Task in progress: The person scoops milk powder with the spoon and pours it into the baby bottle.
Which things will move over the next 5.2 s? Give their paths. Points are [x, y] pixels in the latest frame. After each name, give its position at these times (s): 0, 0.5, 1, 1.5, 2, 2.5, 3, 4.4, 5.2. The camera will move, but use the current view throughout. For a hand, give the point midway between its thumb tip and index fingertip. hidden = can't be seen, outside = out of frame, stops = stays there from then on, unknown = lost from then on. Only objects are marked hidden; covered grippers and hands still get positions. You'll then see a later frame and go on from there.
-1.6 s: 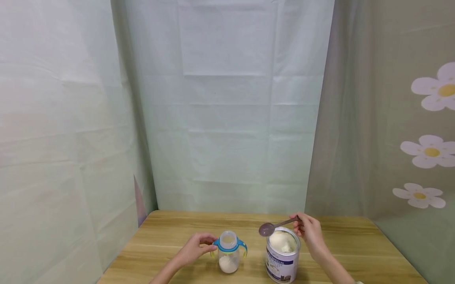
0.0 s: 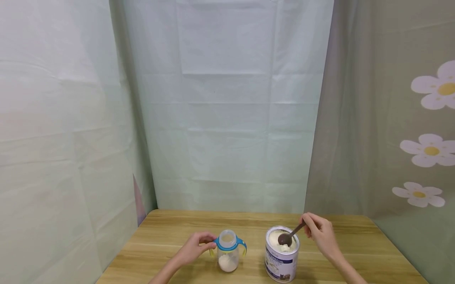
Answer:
brown spoon: [292, 234] [290, 241] [291, 240] [293, 234] [292, 235] [287, 231] [285, 231] [277, 228] [270, 227]
right hand: [295, 220] [292, 225] [298, 230] [301, 233] [302, 230] [297, 226] [296, 225] [288, 220] [280, 218]

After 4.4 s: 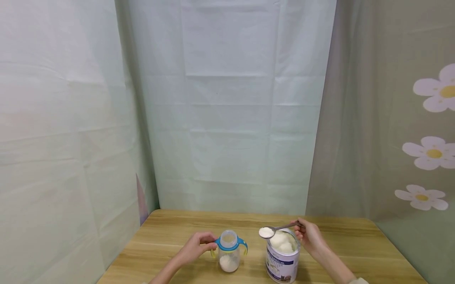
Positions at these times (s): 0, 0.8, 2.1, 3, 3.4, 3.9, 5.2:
brown spoon: [278, 229] [270, 228] [257, 228] [248, 226] [243, 227] [240, 228] [235, 237]
right hand: [289, 221] [281, 219] [266, 219] [256, 217] [250, 218] [245, 218] [232, 238]

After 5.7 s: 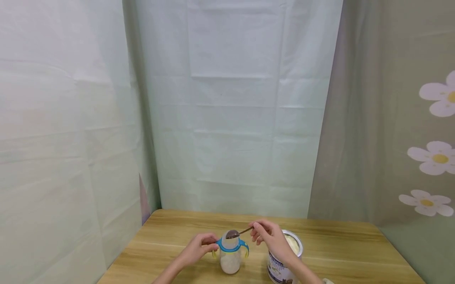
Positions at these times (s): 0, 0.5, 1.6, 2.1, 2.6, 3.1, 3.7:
brown spoon: [240, 233] [244, 231] [249, 231] [256, 227] [261, 226] [266, 225] [272, 225]
right hand: [243, 226] [249, 223] [257, 225] [265, 223] [272, 221] [277, 219] [283, 219]

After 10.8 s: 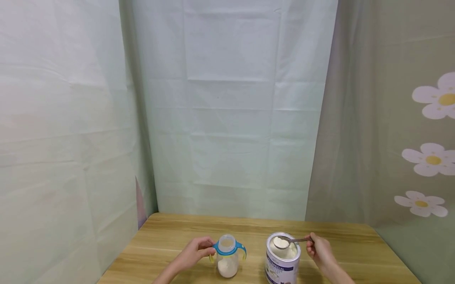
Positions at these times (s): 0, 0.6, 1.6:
brown spoon: [293, 241] [290, 234] [283, 229]
right hand: [301, 237] [301, 229] [294, 224]

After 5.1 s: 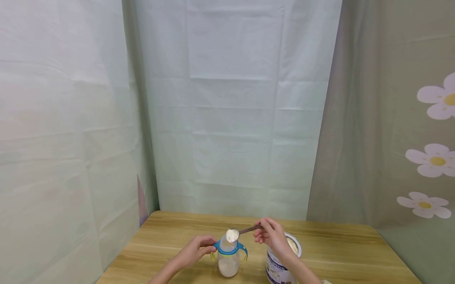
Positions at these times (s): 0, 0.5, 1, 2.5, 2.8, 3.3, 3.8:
brown spoon: [243, 232] [239, 235] [234, 239] [242, 233] [245, 232] [251, 231] [256, 231]
right hand: [249, 223] [240, 228] [233, 236] [246, 224] [252, 224] [260, 222] [265, 222]

